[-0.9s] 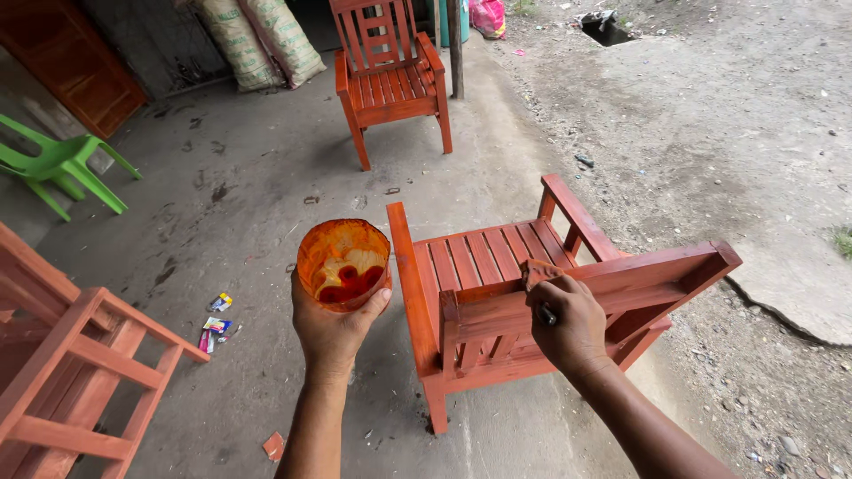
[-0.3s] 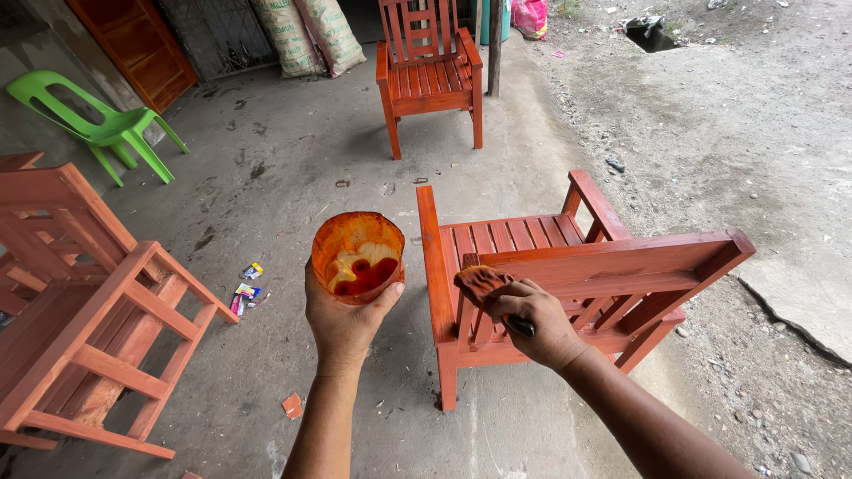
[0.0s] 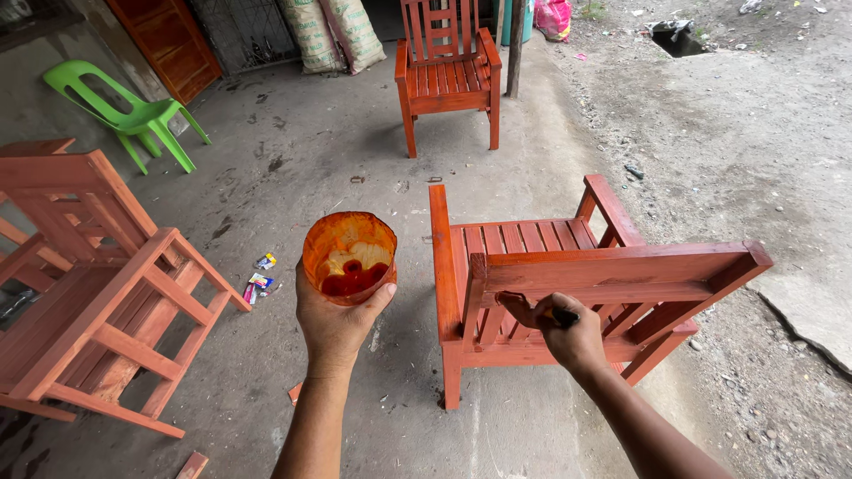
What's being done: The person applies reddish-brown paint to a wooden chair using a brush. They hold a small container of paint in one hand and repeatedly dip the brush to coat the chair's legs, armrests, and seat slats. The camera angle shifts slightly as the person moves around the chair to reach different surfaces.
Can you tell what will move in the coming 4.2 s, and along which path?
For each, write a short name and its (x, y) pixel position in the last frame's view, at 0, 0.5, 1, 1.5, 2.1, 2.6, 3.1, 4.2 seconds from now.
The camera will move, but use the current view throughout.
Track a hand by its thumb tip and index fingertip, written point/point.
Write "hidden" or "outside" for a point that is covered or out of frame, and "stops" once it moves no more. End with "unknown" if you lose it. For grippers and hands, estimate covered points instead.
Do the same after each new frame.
orange-stained plastic paint container: (349, 257) (387, 253) (390, 256) (412, 246) (432, 264) (444, 301) (469, 307) (467, 330)
paintbrush with black and yellow handle: (537, 313) (526, 292) (519, 288) (542, 285) (519, 301) (542, 248) (493, 306) (603, 304)
left hand: (388, 282)/(329, 244) (428, 275)/(365, 243) (431, 281)/(362, 249) (450, 273)/(385, 237) (467, 292)/(406, 256) (480, 324)/(426, 288) (505, 336)/(452, 283) (488, 363)/(456, 316)
right hand: (539, 317)/(538, 311) (526, 293)/(526, 291) (515, 288)/(517, 287) (539, 287)/(541, 285) (519, 299)/(517, 295) (542, 260)/(538, 253) (505, 313)/(500, 316) (606, 311)/(614, 309)

